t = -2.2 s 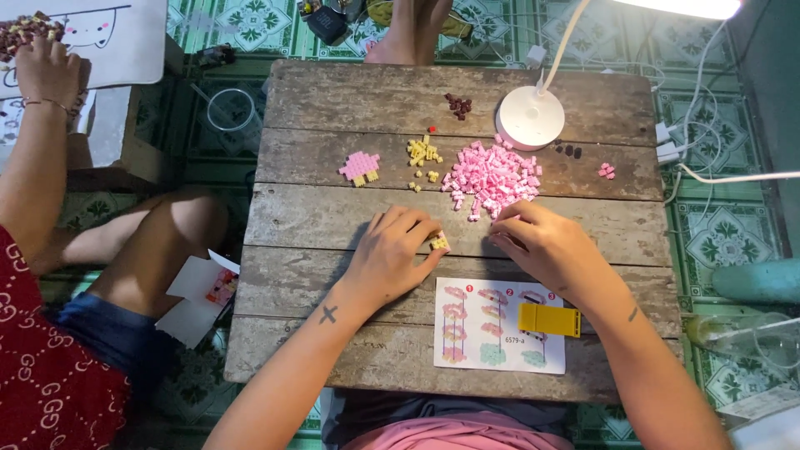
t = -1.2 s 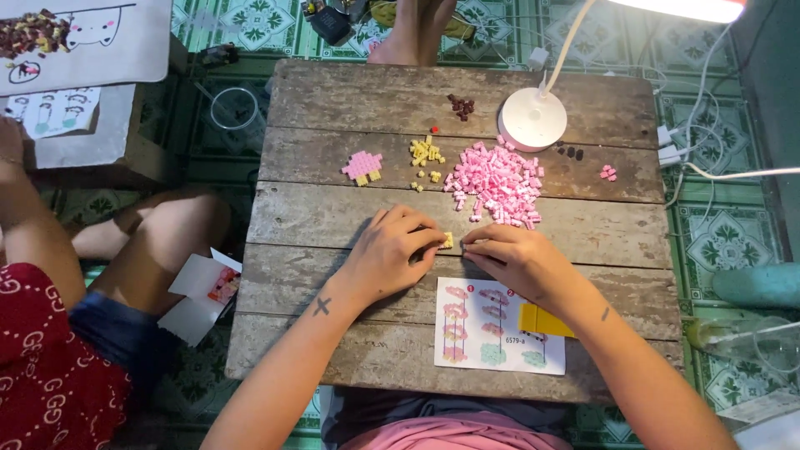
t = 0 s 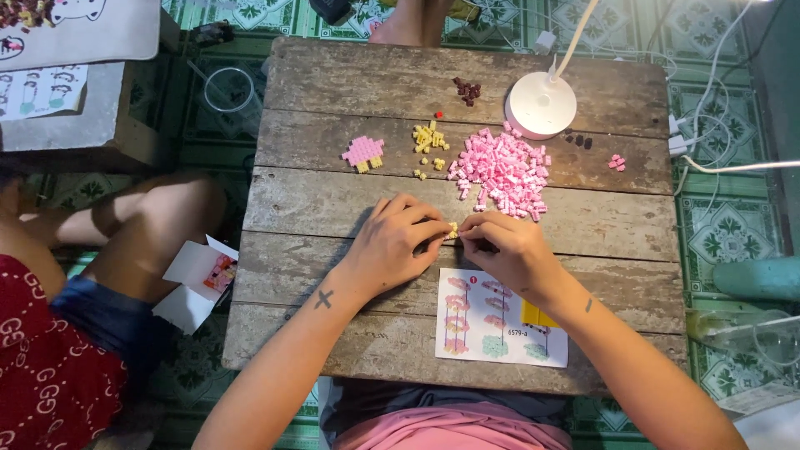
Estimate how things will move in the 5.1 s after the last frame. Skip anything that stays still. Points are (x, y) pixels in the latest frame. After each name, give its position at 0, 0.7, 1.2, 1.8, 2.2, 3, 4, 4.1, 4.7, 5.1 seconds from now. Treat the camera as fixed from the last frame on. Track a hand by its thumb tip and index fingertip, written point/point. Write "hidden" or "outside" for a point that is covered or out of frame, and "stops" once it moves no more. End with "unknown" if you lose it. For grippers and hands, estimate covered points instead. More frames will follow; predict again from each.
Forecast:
yellow and pink brick assembly: (451, 231) (453, 232) (453, 232) (451, 233) (430, 240) (446, 232) (437, 216) (451, 225) stops
small pink brick: hidden hidden hidden hidden hidden (470, 227) (471, 211) (466, 213) (463, 214) (463, 219)
left hand: (436, 240)/(441, 235) (438, 240)/(444, 235) (438, 242)/(443, 237) (440, 241)/(444, 236) (434, 241)/(442, 224) (451, 228)/(458, 210) (447, 220)/(451, 206) (456, 225)/(456, 211) (454, 229)/(458, 209) (453, 233)/(459, 211)
right hand: (464, 245)/(465, 237) (466, 243)/(468, 239) (466, 243)/(468, 238) (467, 245)/(465, 240) (476, 203)/(467, 194) (468, 233)/(472, 226) (476, 218)/(471, 196) (473, 218)/(467, 201) (464, 220)/(464, 204) (464, 225)/(464, 209)

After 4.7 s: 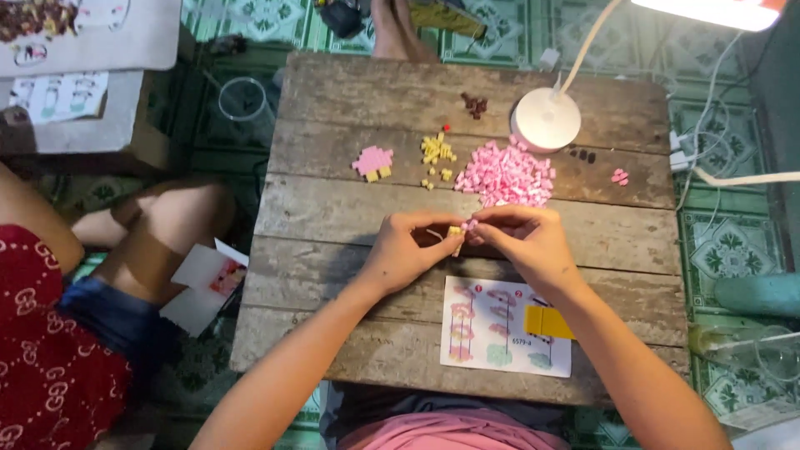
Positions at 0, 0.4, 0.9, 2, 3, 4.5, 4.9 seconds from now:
yellow and pink brick assembly: (455, 235) (455, 239) (454, 239) (452, 238) (451, 236) (434, 230) (434, 231)
small pink brick: (469, 226) (469, 231) (467, 231) (464, 231) (463, 230) (442, 224) (443, 224)
left hand: (460, 241)/(465, 221) (459, 245)/(465, 224) (457, 245)/(463, 224) (460, 243)/(461, 224) (457, 241)/(459, 224) (442, 229)/(448, 218) (441, 231)/(441, 219)
right hand: (470, 232)/(470, 216) (470, 237)/(470, 222) (467, 238)/(467, 223) (464, 236)/(468, 220) (465, 233)/(466, 220) (464, 194)/(462, 186) (473, 236)/(474, 228)

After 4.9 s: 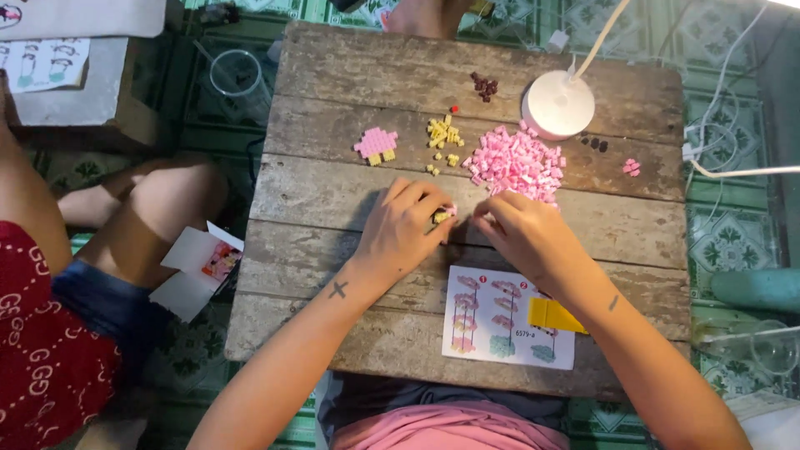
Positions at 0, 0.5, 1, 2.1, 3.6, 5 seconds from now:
yellow and pink brick assembly: (441, 216) (450, 231) (454, 238) (454, 239) (470, 238) (470, 238)
left hand: (449, 216)/(449, 204) (454, 235)/(445, 229) (452, 246)/(457, 230) (452, 246)/(458, 230) (479, 188)/(478, 183) (501, 214)/(504, 199)
right hand: (481, 222)/(482, 214) (484, 241)/(475, 230) (483, 242)/(477, 229) (478, 225)/(471, 217) (520, 202)/(515, 196) (505, 216)/(508, 201)

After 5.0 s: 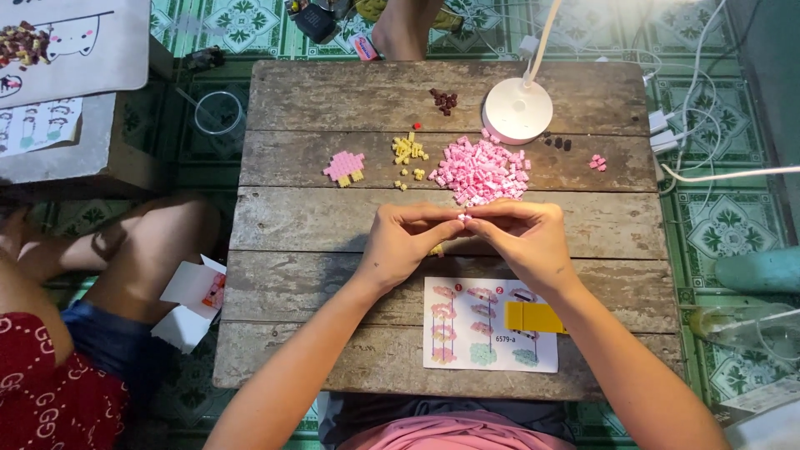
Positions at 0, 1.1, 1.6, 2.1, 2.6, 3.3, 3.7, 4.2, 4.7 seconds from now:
yellow and pink brick assembly: (436, 250) (436, 250) (436, 250) (436, 250) (430, 239) (423, 239) (419, 242) (430, 237) (430, 237)
small pink brick: (465, 217) (462, 221) (455, 220) (447, 247) (436, 254) (431, 256) (434, 258) (441, 229) (441, 229)
left hand: (461, 223)/(462, 207) (468, 229)/(469, 212) (457, 222)/(463, 211) (432, 230)/(433, 225) (436, 244)/(433, 229) (434, 244)/(432, 227) (431, 244)/(434, 210) (431, 229)/(431, 204) (443, 222)/(452, 206)
right hand: (466, 224)/(466, 209) (462, 225)/(467, 213) (464, 227)/(460, 222) (466, 256)/(458, 250) (458, 267)/(448, 258) (455, 267)/(449, 260) (472, 230)/(464, 222) (462, 185)/(461, 177) (466, 218)/(463, 212)

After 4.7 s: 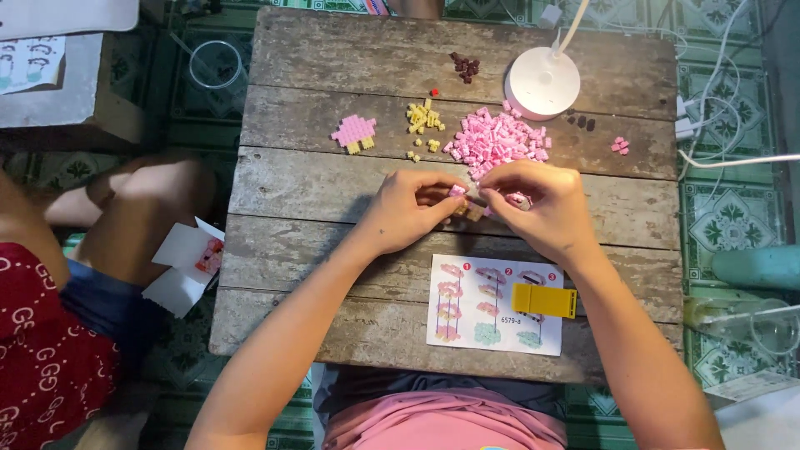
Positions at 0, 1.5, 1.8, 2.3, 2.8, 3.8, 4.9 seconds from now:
small pink brick cluster: (458, 191) (461, 192) (460, 195) (444, 183) (436, 194) (445, 200) (447, 196)
left hand: (457, 196)/(467, 181) (457, 200)/(465, 185) (460, 202)/(467, 185) (449, 197)/(452, 165) (442, 204)/(444, 188) (441, 208)/(445, 204) (442, 209)/(444, 202)
right hand: (483, 193)/(481, 187) (475, 195)/(473, 185) (471, 200)/(470, 190) (477, 172)/(474, 164) (470, 153)/(472, 144) (502, 231)/(493, 216) (460, 199)/(455, 193)

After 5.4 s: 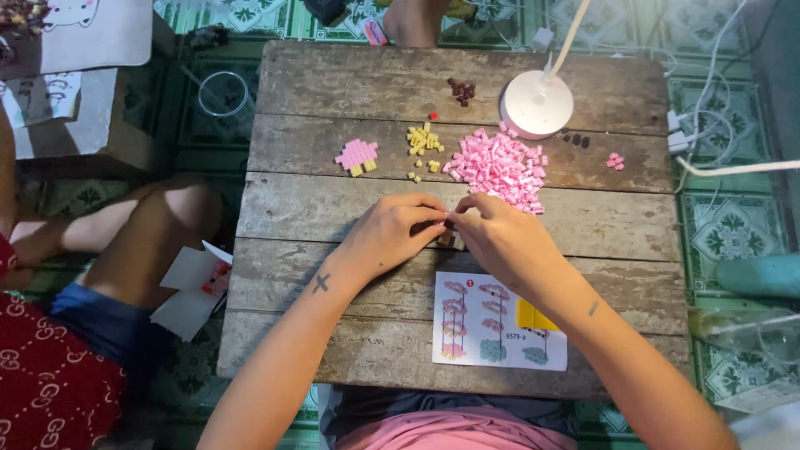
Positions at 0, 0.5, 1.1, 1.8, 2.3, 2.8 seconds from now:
yellow and pink brick assembly: (448, 239) (447, 227) (441, 214) (442, 262) (462, 333) (465, 329)
paper instruction sheet: (500, 320) (495, 305) (505, 277) stops
yellow brick separator tool: (538, 316) (546, 302) (537, 269) (549, 269) stops
small pink brick: hidden (465, 225) (461, 206) (475, 268) (486, 320) (487, 319)
small pink brick cluster: (445, 210) (442, 206) (430, 196) (434, 241) (447, 274) (460, 307)
left hand: (443, 229)/(445, 222) (440, 229)/(438, 208) (426, 224)/(428, 203) (431, 278)/(432, 253) (453, 345)/(445, 318) (456, 336)/(451, 311)
right hand: (464, 228)/(453, 220) (491, 316)/(486, 292) (518, 245)/(509, 235) (520, 230)/(507, 228) (511, 315)/(504, 300) (518, 328)/(512, 314)

